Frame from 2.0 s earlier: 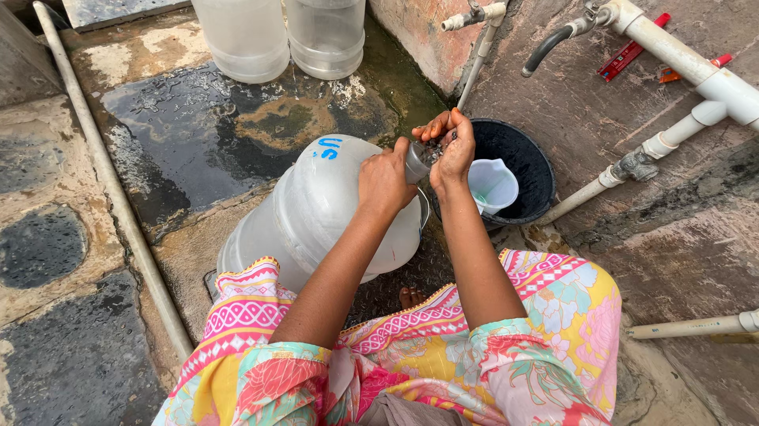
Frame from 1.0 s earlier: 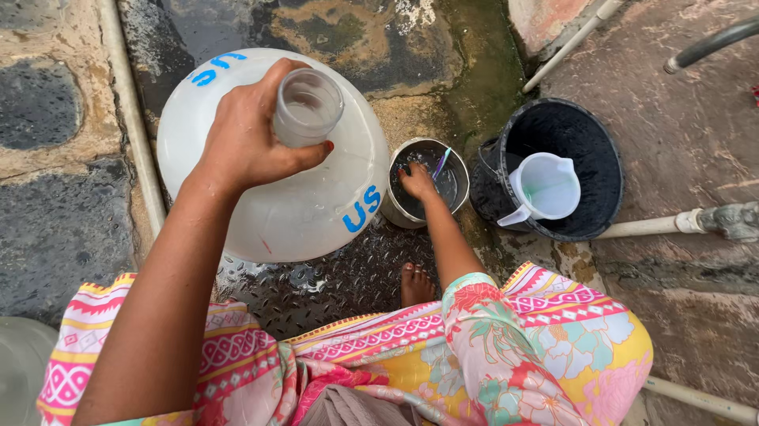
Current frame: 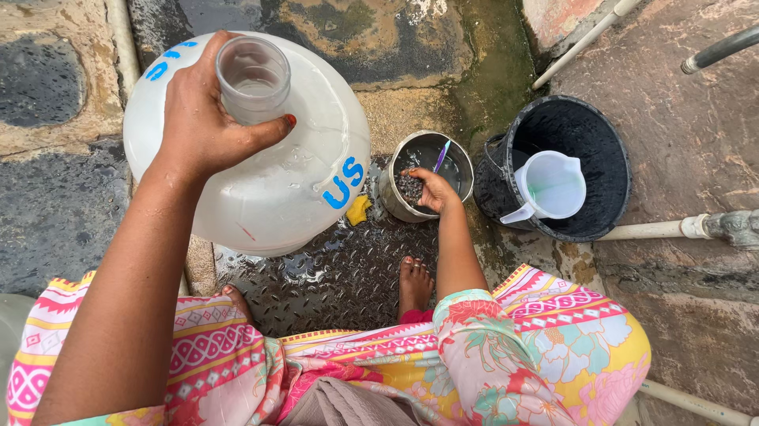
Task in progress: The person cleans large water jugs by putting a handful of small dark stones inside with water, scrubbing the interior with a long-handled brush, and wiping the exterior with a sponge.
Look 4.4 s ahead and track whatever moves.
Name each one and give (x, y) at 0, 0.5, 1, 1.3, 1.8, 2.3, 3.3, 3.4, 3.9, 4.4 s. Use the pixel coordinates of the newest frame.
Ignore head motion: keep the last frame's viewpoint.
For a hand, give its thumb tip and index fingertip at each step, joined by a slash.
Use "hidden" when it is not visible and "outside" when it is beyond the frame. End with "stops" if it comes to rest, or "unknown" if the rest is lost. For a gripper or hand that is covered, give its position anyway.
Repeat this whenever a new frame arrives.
large translucent water jug with blue US lettering: (249, 148) (259, 157) (304, 168) (351, 183) (375, 184) (375, 185) (330, 166) (319, 161) (282, 140) (248, 148)
handful of small dark stones: (410, 187) (443, 174) (447, 181) (515, 150) (562, 135) (571, 140) hidden hidden hidden hidden
purple and teal toothbrush: (441, 157) (441, 157) (441, 157) (441, 157) (441, 157) (441, 157) (441, 157) (441, 157) (441, 157) (413, 179)
left hand: (285, 123)/(259, 68) (304, 134)/(285, 70) (366, 145)/(353, 78) (453, 154)/(451, 107) (501, 172)/(509, 137) (505, 177)/(508, 136) (403, 147)/(399, 81) (381, 144)/(376, 68) (326, 129)/(310, 72) (269, 119)/(243, 64)
right hand: (412, 171)/(404, 173) (457, 156)/(452, 158) (461, 168)/(460, 166) (537, 132)/(539, 132) (598, 109)/(587, 105) (598, 116)/(583, 105) (435, 152)/(440, 144) (416, 178)/(425, 160) (423, 166)/(434, 172) (408, 183)/(412, 180)

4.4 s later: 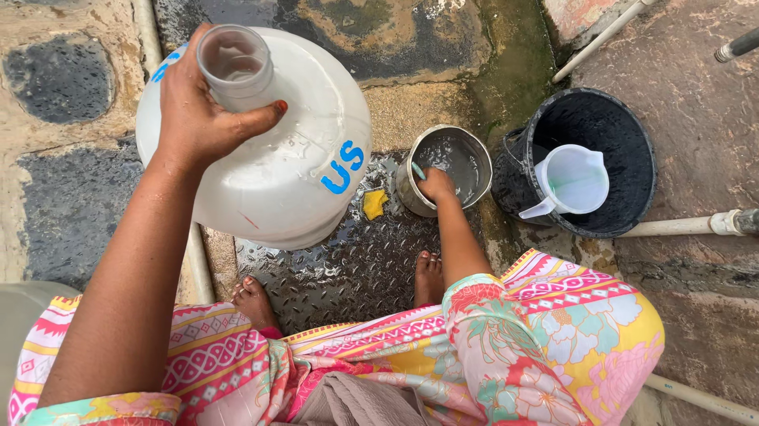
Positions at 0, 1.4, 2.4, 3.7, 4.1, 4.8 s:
large translucent water jug with blue US lettering: (255, 140) (156, 130) (177, 140) (303, 171) (325, 175) (319, 153)
purple and teal toothbrush: (420, 173) (376, 173) (462, 175) (465, 77) (464, 105) (380, 67)
left hand: (275, 111)/(248, 57) (45, 103)/outside (114, 84)/(35, 50) (354, 140)/(310, 88) (393, 157)/(365, 108) (357, 129)/(336, 57)
right hand: (416, 179)/(420, 176) (361, 169)/(369, 165) (435, 177)/(445, 171) (472, 80)/(492, 70) (472, 104)/(502, 65) (406, 10)/(397, 23)

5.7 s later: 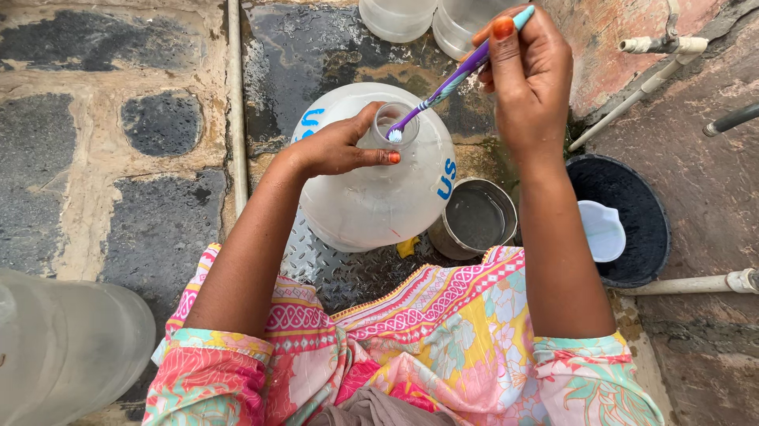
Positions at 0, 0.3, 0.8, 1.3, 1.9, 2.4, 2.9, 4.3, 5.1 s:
large translucent water jug with blue US lettering: (375, 168) (375, 167) (377, 170) (376, 170) (373, 164) (372, 162) (372, 152) stops
purple and teal toothbrush: (460, 73) (405, 108) (402, 121) (403, 121) (417, 118) (413, 127) (402, 127) (445, 104) (406, 128)
left hand: (400, 162)/(396, 108) (399, 169)/(401, 110) (382, 175)/(393, 110) (399, 194)/(392, 95) (398, 177)/(402, 108) (397, 181)/(404, 115) (389, 180)/(395, 101) (365, 178)/(383, 103) (370, 178)/(385, 105)
right hand: (501, 31)/(483, 56) (407, 75)/(411, 86) (403, 87)/(405, 101) (406, 87)/(411, 95) (425, 88)/(423, 98) (428, 84)/(421, 101) (405, 87)/(408, 105) (478, 61)/(463, 93) (409, 98)/(411, 109)

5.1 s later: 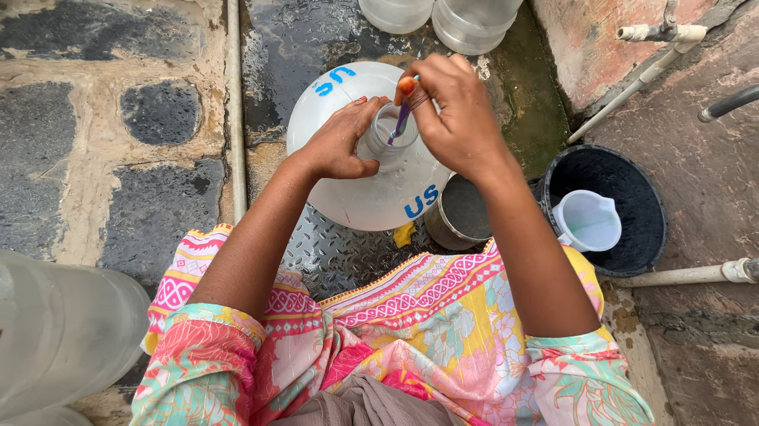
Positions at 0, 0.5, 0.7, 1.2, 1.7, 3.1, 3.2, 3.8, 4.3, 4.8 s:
purple and teal toothbrush: (402, 116) (402, 114) (399, 127) (388, 118) (400, 131) (393, 125) (397, 112) (418, 107) (404, 108) (399, 107)
left hand: (369, 168)/(384, 96) (370, 171)/(390, 103) (371, 171)/(385, 103) (401, 157)/(386, 96) (386, 175)/(390, 118) (387, 167)/(388, 106) (385, 171)/(390, 103) (375, 171)/(383, 105) (381, 161)/(381, 106) (386, 163)/(379, 104)
right hand: (405, 85)/(407, 97) (406, 84)/(408, 94) (392, 95)/(397, 104) (392, 88)/(398, 102) (402, 98)/(404, 110) (389, 91)/(396, 102) (398, 76)/(402, 90) (430, 79)/(430, 90) (420, 79)/(419, 86) (409, 71)/(407, 87)

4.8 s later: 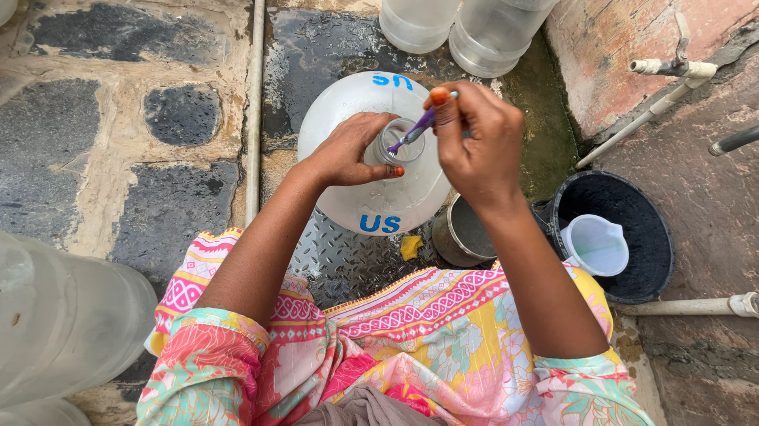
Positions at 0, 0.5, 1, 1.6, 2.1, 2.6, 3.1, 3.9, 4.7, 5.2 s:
purple and teal toothbrush: (421, 124) (422, 125) (410, 135) (413, 131) (403, 137) (395, 131) (402, 127) (410, 143) (418, 149) (414, 134)
left hand: (401, 177)/(398, 119) (400, 180)/(401, 122) (403, 173)/(392, 114) (387, 188)/(403, 134) (386, 183)/(397, 126) (396, 183)/(402, 129) (376, 206)/(397, 95) (368, 178)/(403, 122) (374, 186)/(410, 134) (382, 185)/(398, 113)
right hand: (434, 91)/(430, 106) (435, 91)/(433, 110) (416, 115)/(418, 113) (429, 93)/(423, 106) (410, 105)/(409, 117) (400, 107)/(400, 115) (409, 105)/(408, 112) (418, 104)/(420, 117) (412, 114)/(423, 123) (428, 96)/(423, 115)

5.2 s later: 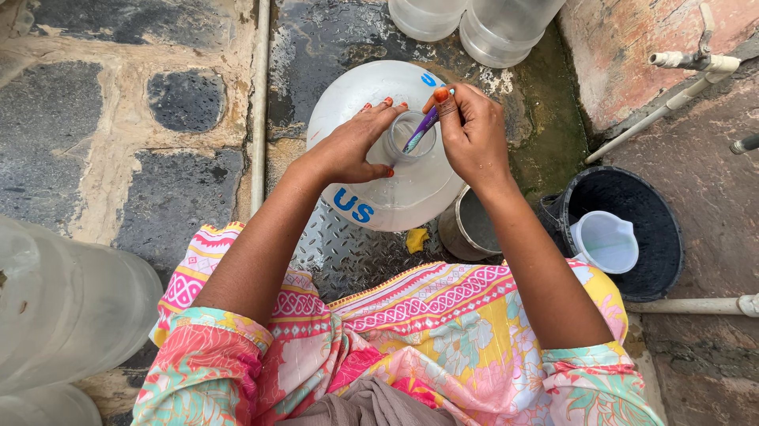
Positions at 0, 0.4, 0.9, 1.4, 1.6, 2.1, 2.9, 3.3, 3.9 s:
purple and teal toothbrush: (423, 127) (441, 120) (435, 122) (433, 117) (419, 131) (413, 137) (447, 116) (412, 122) (423, 146)
left hand: (388, 178)/(406, 104) (390, 174)/(406, 103) (388, 176)/(403, 102) (387, 174)/(403, 103) (389, 175)/(403, 102) (389, 177)/(404, 103) (387, 177)/(404, 105) (412, 190)/(392, 96) (393, 191)/(413, 133)
right hand: (439, 88)/(433, 106) (459, 90)/(457, 107) (450, 97)/(451, 107) (453, 89)/(453, 95) (418, 94)/(425, 100) (408, 102)/(413, 107) (459, 81)/(460, 100) (421, 96)/(421, 105) (430, 113)/(430, 122)

